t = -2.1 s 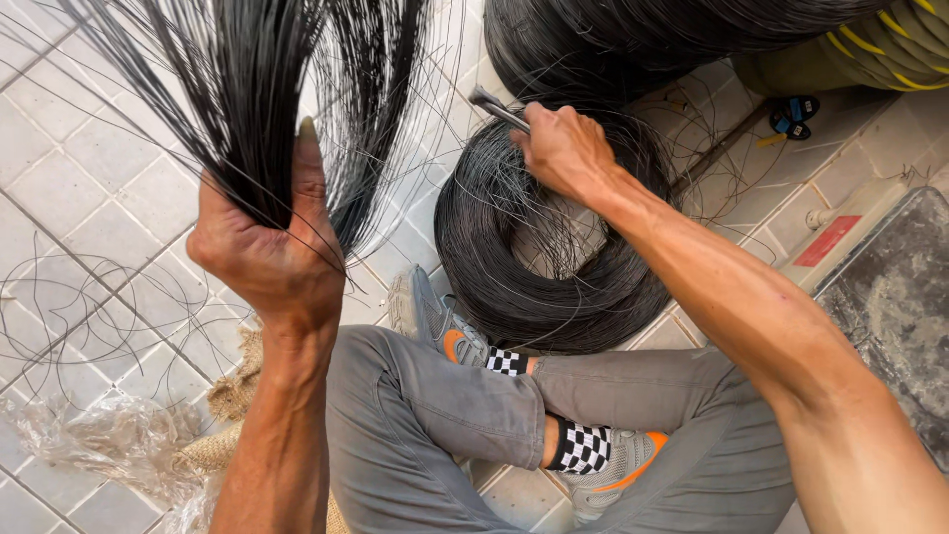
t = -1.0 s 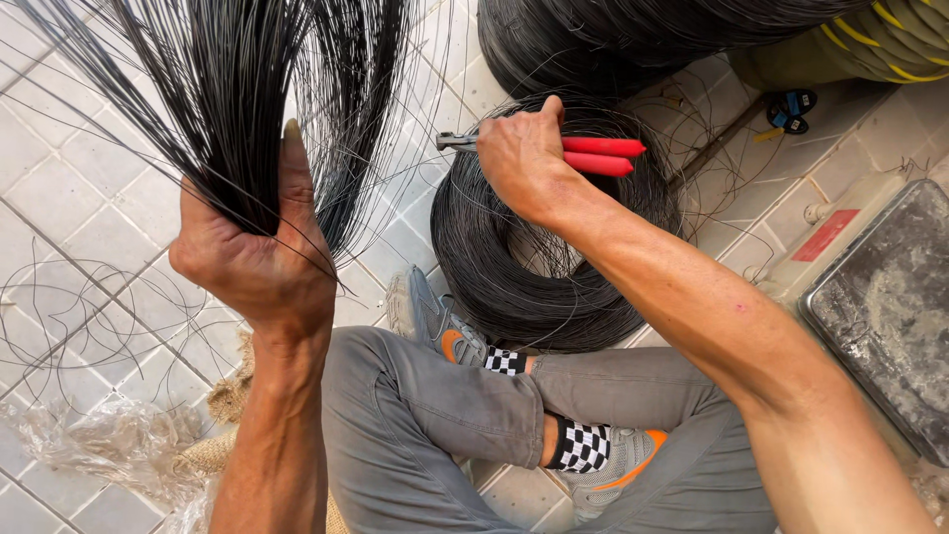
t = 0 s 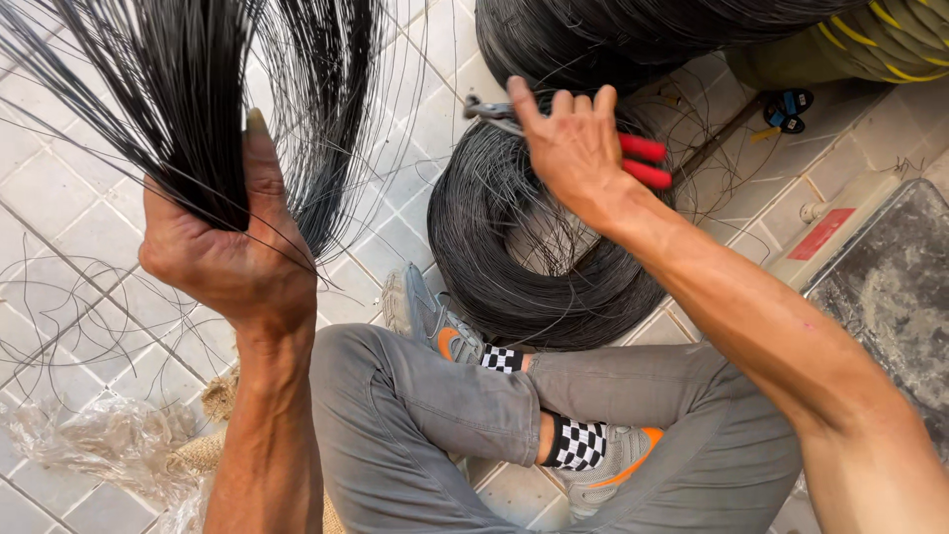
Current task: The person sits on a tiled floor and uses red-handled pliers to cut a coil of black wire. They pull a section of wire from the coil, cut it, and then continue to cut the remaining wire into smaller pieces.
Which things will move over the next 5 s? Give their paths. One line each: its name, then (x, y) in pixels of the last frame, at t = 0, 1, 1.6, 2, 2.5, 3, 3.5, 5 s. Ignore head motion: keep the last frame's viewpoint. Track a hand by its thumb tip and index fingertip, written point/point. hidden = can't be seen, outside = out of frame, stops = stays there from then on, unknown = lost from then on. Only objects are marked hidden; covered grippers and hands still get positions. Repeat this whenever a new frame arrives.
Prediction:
red-handled pliers: (566, 136) (530, 163) (515, 95) (531, 97) (520, 92) (520, 94) (521, 96) (539, 153)
smaller coil of black wire: (222, 96) (212, 99) (198, 109) (205, 114) (209, 114) (203, 110) (209, 107) (299, 112)
left hand: (250, 122)/(215, 129) (242, 122)/(216, 135) (223, 130)/(189, 143) (230, 136)/(199, 149) (233, 138)/(201, 149) (228, 136)/(189, 142) (234, 137)/(198, 141) (371, 192)/(359, 181)
right hand: (538, 116)/(516, 76) (499, 151)/(486, 133) (526, 98)/(501, 74) (525, 79)/(506, 36) (515, 76)/(504, 41) (521, 82)/(502, 44) (523, 84)/(500, 48) (500, 163)/(511, 152)

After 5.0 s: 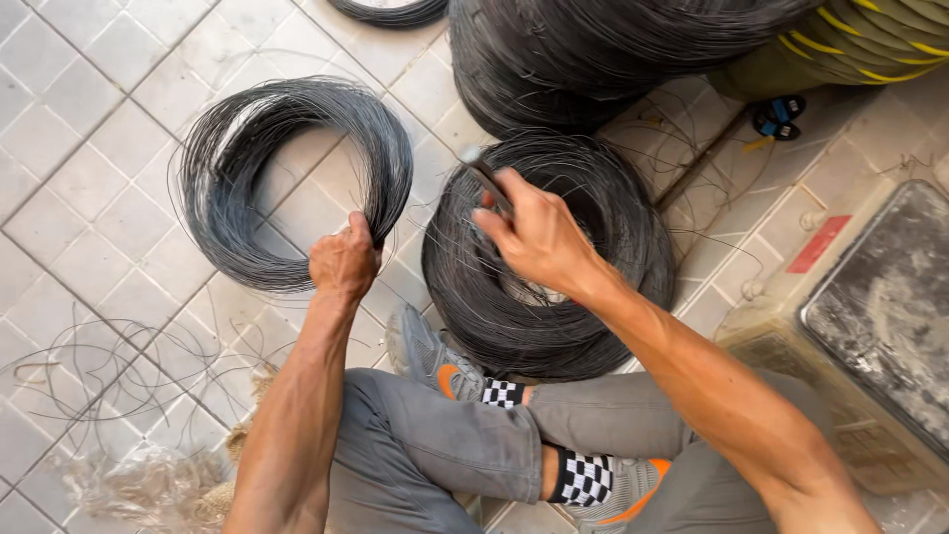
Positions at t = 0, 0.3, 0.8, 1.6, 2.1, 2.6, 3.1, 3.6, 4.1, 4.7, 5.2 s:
red-handled pliers: (512, 203) (410, 171) (388, 177) (402, 144) (487, 97) (661, 279) (670, 261) (712, 249) (695, 257) (680, 254) (666, 275)
smaller coil of black wire: (297, 184) (293, 190) (266, 196) (272, 159) (295, 152) (375, 171) stops
bunch of loose wire strands: hidden hidden hidden hidden hidden hidden hidden hidden (581, 273) (581, 273) (609, 246)
left hand: (374, 243)/(361, 234) (374, 257)/(353, 242) (383, 262)/(358, 249) (383, 244)/(358, 220) (415, 242)/(372, 188) (579, 324)/(561, 280) (560, 305)/(557, 292) (568, 266)/(535, 260) (537, 288)/(530, 261) (562, 251)/(473, 270) (638, 308)/(637, 274)
right hand: (475, 216)/(486, 204) (322, 158)/(417, 121) (342, 193)/(385, 158) (344, 150)/(402, 104) (441, 21)/(454, 37) (648, 287)/(653, 282) (658, 273)/(646, 268) (690, 250)/(672, 238) (680, 247)/(678, 226) (671, 250)/(661, 229) (643, 241)/(626, 247)

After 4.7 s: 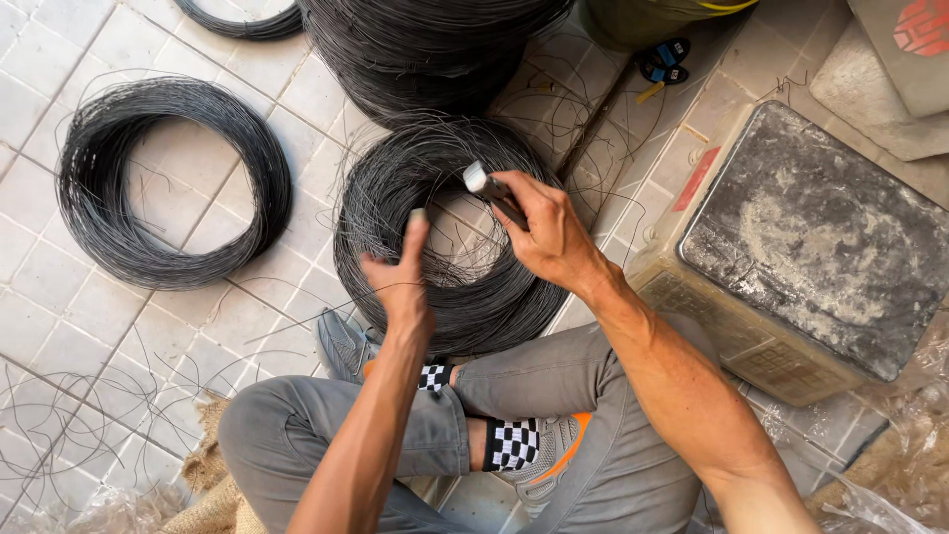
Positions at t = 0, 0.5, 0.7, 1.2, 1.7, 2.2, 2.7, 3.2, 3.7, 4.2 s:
red-handled pliers: (506, 202) (524, 225) (523, 234) (503, 238) (498, 237) (565, 207) (564, 290) (579, 258) stops
bunch of loose wire strands: (445, 237) (465, 208) (448, 218) (441, 216) (449, 227) (411, 221) (407, 214) (403, 199) (386, 199) (336, 186)
left hand: (422, 221)/(364, 256) (509, 261)/(498, 229) (525, 269)/(493, 223) (362, 303)/(366, 277) (533, 285)/(514, 240) (410, 221)/(432, 253) (394, 196)/(421, 225) (402, 170)/(424, 193) (398, 181)/(401, 224) (323, 186)/(335, 230)
right hand: (497, 199)/(483, 182) (492, 196)/(487, 206) (475, 202)/(474, 221) (460, 250)/(452, 214) (461, 244)/(453, 222) (560, 181)/(519, 157) (536, 307)/(519, 286) (544, 256)/(537, 256) (548, 257)/(546, 254) (550, 259)/(551, 261)

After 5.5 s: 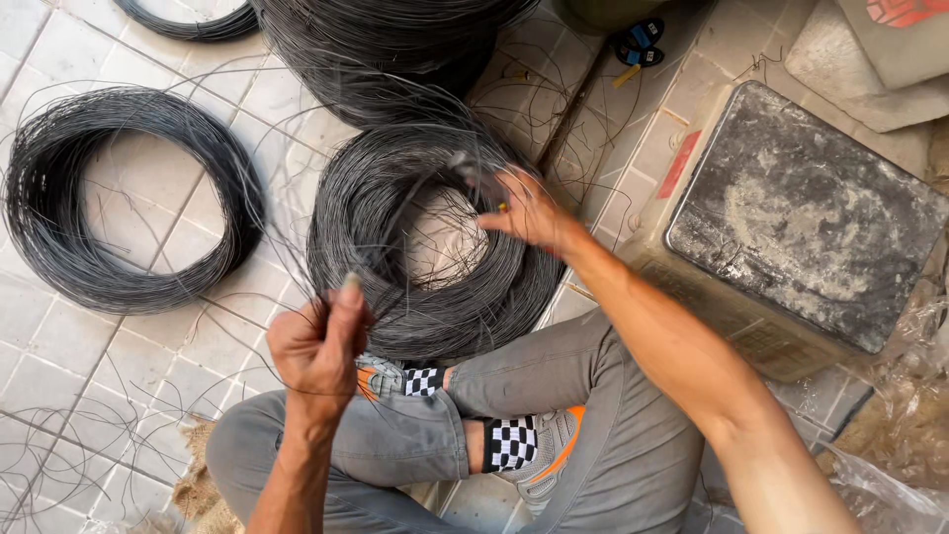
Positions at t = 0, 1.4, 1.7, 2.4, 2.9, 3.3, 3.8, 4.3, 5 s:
red-handled pliers: (497, 193) (408, 285) (453, 248) (530, 220) (591, 227) (537, 241) (512, 240) (531, 250) (522, 249)
bunch of loose wire strands: (319, 223) (95, 175) (110, 185) (51, 191) (31, 247) (75, 246) (108, 232) (155, 218) (168, 213)
left hand: (358, 284)/(377, 327) outside outside outside outside outside (20, 325)/(13, 331) (197, 240)/(195, 313) (431, 242)/(422, 231)
right hand: (487, 223)/(487, 193) (385, 315)/(370, 277) (419, 260)/(434, 271) (509, 243)/(469, 201) (540, 233)/(516, 203) (525, 244)/(501, 230) (478, 234)/(462, 223) (504, 236)/(491, 234) (496, 245)/(475, 235)

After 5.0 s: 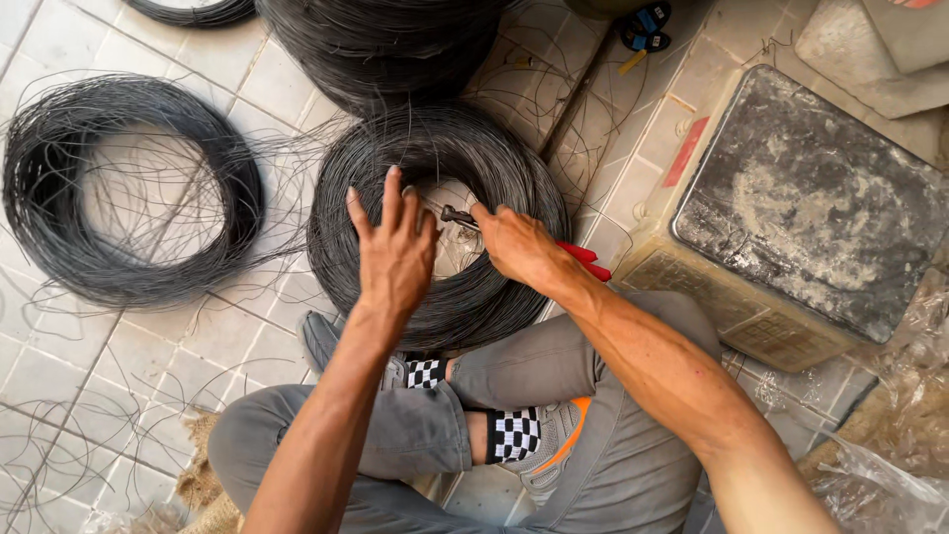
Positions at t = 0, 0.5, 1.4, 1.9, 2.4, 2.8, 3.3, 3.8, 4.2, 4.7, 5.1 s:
red-handled pliers: (526, 240) (504, 240) (506, 215) (512, 235) (500, 235) (497, 244) (497, 197) (490, 207) (488, 208) (471, 210) (469, 229)
left hand: (434, 233)/(424, 222) (417, 219)/(403, 220) (394, 197)/(368, 178) (413, 209)/(413, 199) (407, 223)/(398, 214) (400, 216)/(397, 211) (300, 212)/(293, 176) (303, 173)/(261, 192) (328, 214)/(295, 230) (350, 237)/(318, 260) (334, 221)/(299, 246)
right hand: (500, 237)/(478, 226) (478, 235)/(457, 225) (495, 226)/(475, 200) (493, 227)/(477, 210) (473, 229)/(461, 218) (465, 228)/(454, 224) (487, 199)/(478, 181) (471, 207)/(477, 212) (466, 203)/(446, 166) (438, 207)/(409, 169) (440, 221)/(411, 193)

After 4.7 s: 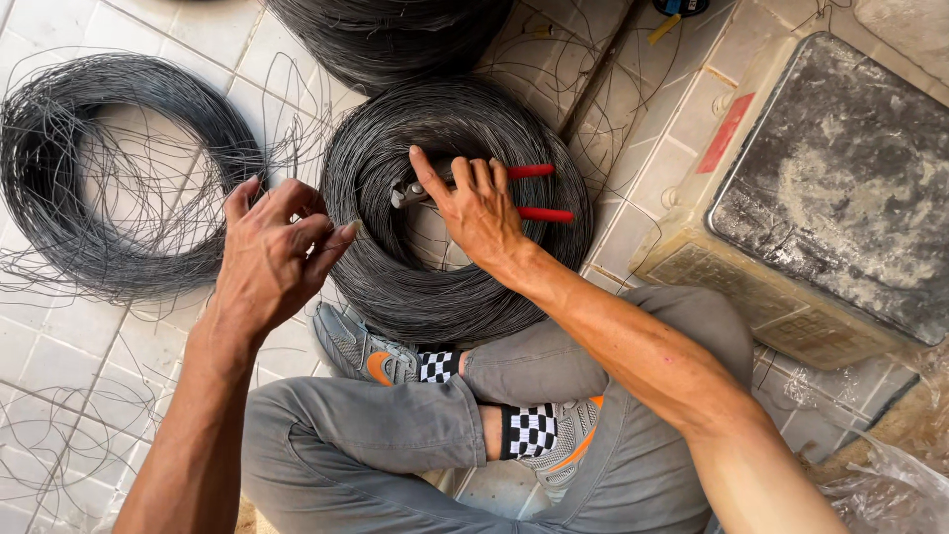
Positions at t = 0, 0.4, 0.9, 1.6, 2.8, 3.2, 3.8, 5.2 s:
red-handled pliers: (482, 193) (480, 213) (485, 179) (502, 270) (504, 211) (478, 254) (499, 258) (482, 229)
left hand: (352, 227)/(319, 252) (335, 210)/(300, 236) (260, 182)/(203, 180) (276, 190)/(224, 118) (333, 215)/(348, 223) (384, 265)/(389, 260) (378, 276)/(386, 271) (361, 271)/(370, 272)
right hand: (447, 190)/(415, 150) (449, 205)/(419, 175) (476, 170)/(452, 125) (462, 274)/(463, 278) (487, 206)/(444, 171) (454, 253)/(423, 237) (442, 254)/(431, 249) (446, 227)/(408, 190)

